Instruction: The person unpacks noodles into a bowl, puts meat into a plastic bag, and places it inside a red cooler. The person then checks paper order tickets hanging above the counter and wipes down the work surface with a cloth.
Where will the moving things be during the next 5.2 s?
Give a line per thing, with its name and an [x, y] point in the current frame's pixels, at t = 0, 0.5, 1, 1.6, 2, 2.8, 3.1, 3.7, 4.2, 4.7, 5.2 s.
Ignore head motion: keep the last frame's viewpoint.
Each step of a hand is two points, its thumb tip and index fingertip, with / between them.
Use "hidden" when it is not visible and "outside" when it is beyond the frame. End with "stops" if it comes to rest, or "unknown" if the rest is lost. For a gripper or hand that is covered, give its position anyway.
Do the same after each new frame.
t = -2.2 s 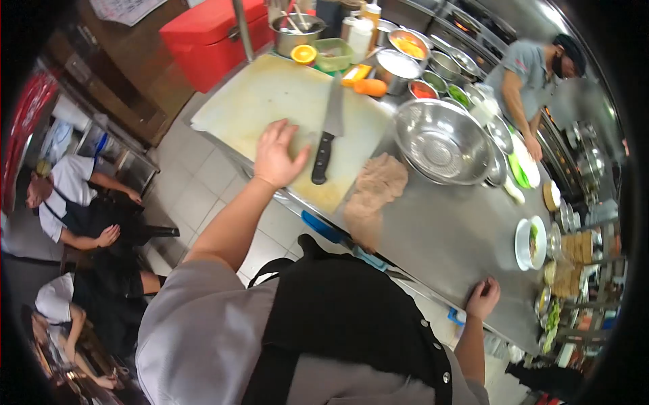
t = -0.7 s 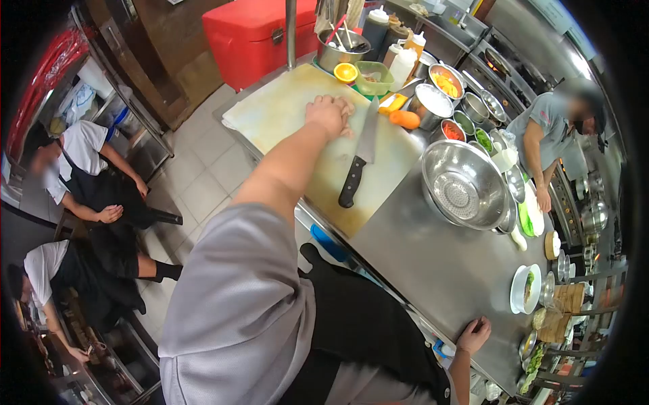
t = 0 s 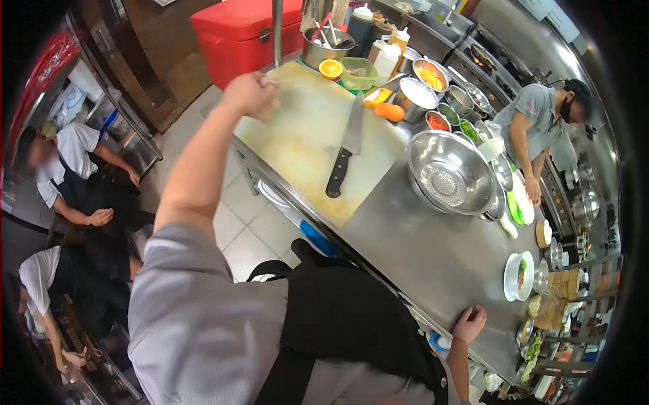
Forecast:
beige cleaning cloth: [268, 101] [303, 149] [250, 207] [253, 192] [366, 184] [234, 129] [234, 149] [392, 228] [397, 219] stops
black-handled chef's knife: [348, 145] [348, 145] [348, 145] [370, 179] [360, 165] [358, 199] [351, 148] [356, 138] stops
left hand: [273, 87]/[267, 89] [306, 157]/[302, 146] [233, 185]/[250, 190] [231, 173]/[253, 170] [363, 172]/[368, 170] [224, 112]/[230, 115] [232, 131]/[236, 130] [393, 243]/[406, 223] [401, 255]/[414, 239] stops
right hand: [471, 310]/[479, 306] [470, 311]/[477, 309] [353, 187]/[363, 168] [366, 227]/[374, 212] [355, 251]/[362, 231] [377, 262]/[379, 239] [382, 200]/[390, 183] [464, 302]/[470, 299] stops

